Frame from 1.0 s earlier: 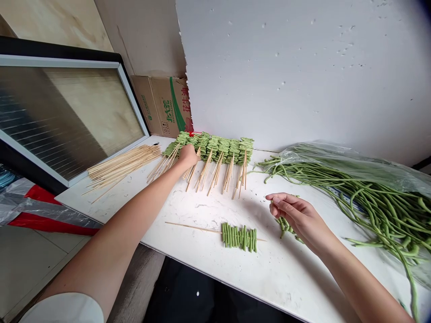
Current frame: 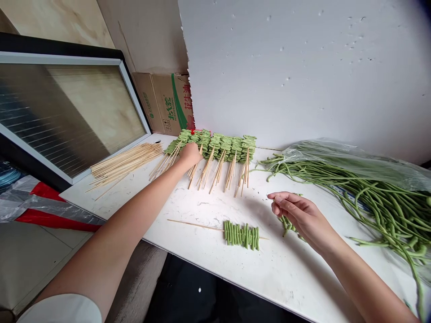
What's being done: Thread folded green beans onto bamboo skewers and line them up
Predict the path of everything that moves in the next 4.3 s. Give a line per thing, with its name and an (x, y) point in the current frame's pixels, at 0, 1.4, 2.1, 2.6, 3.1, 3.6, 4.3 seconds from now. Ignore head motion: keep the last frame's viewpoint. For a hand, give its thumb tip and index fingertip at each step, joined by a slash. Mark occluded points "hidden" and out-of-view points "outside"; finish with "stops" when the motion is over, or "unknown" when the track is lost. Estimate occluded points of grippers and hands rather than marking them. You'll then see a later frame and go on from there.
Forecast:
bamboo skewer threaded with green beans: hidden (201, 146) (197, 139) (183, 142) stops

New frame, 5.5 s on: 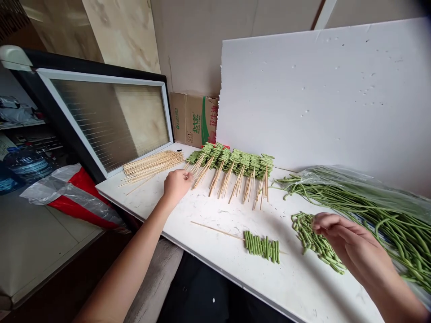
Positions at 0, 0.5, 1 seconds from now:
left hand: (191, 174)/(190, 181) (175, 183)/(173, 187) unknown
right hand: (323, 221)/(325, 228) (300, 244)/(294, 250) (318, 260)/(318, 268)

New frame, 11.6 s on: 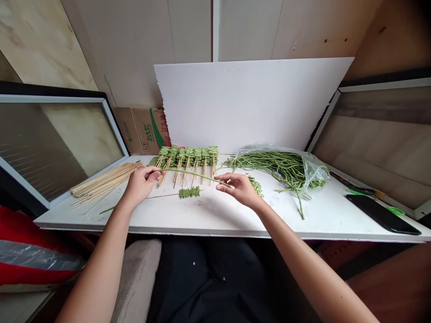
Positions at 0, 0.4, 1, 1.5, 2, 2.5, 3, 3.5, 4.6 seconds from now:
long green bean: (176, 170) (174, 189) (166, 202) (166, 205) stops
left hand: (160, 172)/(163, 174) (173, 185)/(177, 178) (205, 193)/(209, 192) (215, 201)/(217, 200) (213, 201)/(215, 208) (218, 204)/(216, 195) (218, 204)/(214, 195) (213, 202)/(214, 202) (215, 203)/(215, 203)
right hand: (216, 187)/(214, 179) (221, 186)/(221, 184) (215, 199)/(215, 193) (222, 197)/(217, 202) (215, 196)/(216, 198) (251, 182)/(249, 181) (215, 202)/(214, 204) (215, 202)/(213, 202) (221, 198)/(215, 201)

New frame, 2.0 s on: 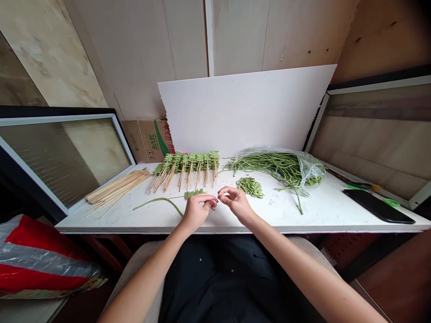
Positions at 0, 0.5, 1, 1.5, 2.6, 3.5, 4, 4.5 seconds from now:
left hand: (215, 199)/(217, 205) (220, 202)/(218, 194) (219, 201)/(216, 194) (215, 200)/(216, 200) (217, 201)/(217, 201) (214, 201)/(215, 195) (209, 198)/(210, 197) (215, 201)/(217, 204)
right hand: (217, 194)/(218, 197) (250, 181)/(249, 180) (217, 200)/(216, 202) (217, 200)/(215, 200) (222, 196)/(217, 199) (220, 196)/(220, 196) (220, 192)/(220, 190) (217, 198)/(213, 202)

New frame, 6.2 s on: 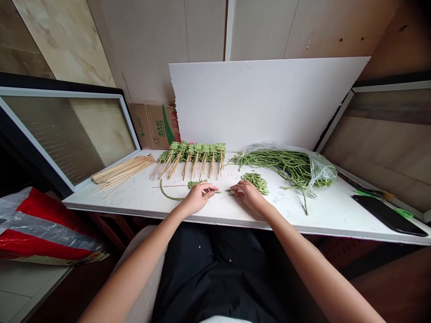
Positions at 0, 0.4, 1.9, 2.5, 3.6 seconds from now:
long green bean: (179, 199) (180, 199) (183, 201) (179, 202) (184, 208)
left hand: (215, 191)/(219, 191) (215, 193)/(219, 193) (220, 194)/(221, 202) (214, 191)/(221, 188) (220, 193)/(222, 197)
right hand: (238, 191)/(230, 190) (234, 190)/(229, 187) (224, 191)/(218, 195) (227, 195)/(227, 194) (221, 191)/(220, 195)

